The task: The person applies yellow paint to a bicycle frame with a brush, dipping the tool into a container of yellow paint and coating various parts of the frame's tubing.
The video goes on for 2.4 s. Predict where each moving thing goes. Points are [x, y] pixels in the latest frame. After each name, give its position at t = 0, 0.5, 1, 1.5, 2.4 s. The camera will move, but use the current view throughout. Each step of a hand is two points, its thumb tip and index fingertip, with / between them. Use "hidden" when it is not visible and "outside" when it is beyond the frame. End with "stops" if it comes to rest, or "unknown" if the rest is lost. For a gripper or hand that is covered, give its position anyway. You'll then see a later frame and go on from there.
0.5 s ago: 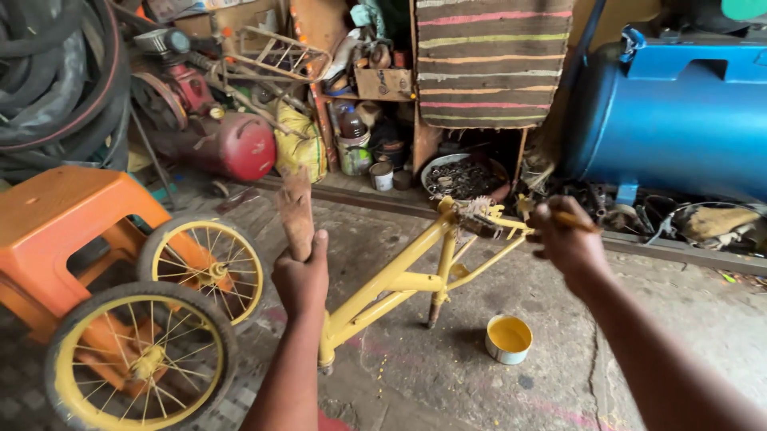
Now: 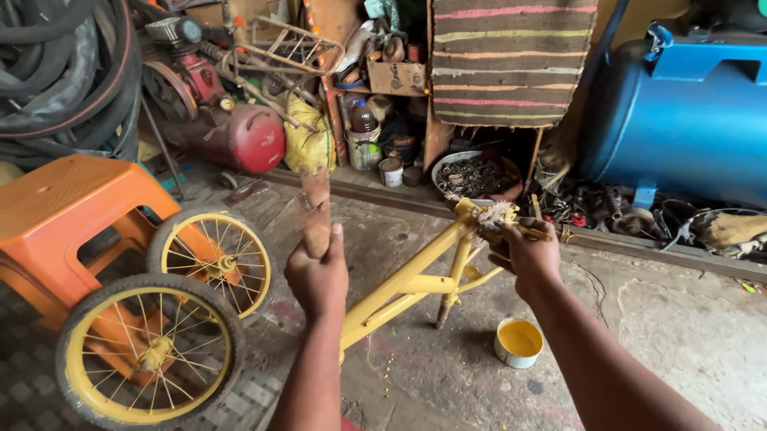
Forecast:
yellow bicycle frame: [422, 275] [402, 274] [350, 283] [412, 278] [436, 288]
wooden-handled paintbrush: [532, 232] [510, 220] [420, 229] [347, 247] outside
left hand: [336, 228]/[329, 239] [256, 244]/[252, 253] [195, 293]/[168, 317] [323, 218]/[336, 226] [329, 165]/[343, 166]
right hand: [505, 226]/[520, 221] [473, 215]/[496, 202] [386, 220]/[411, 199] [319, 250]/[339, 233] [741, 159]/[758, 153]

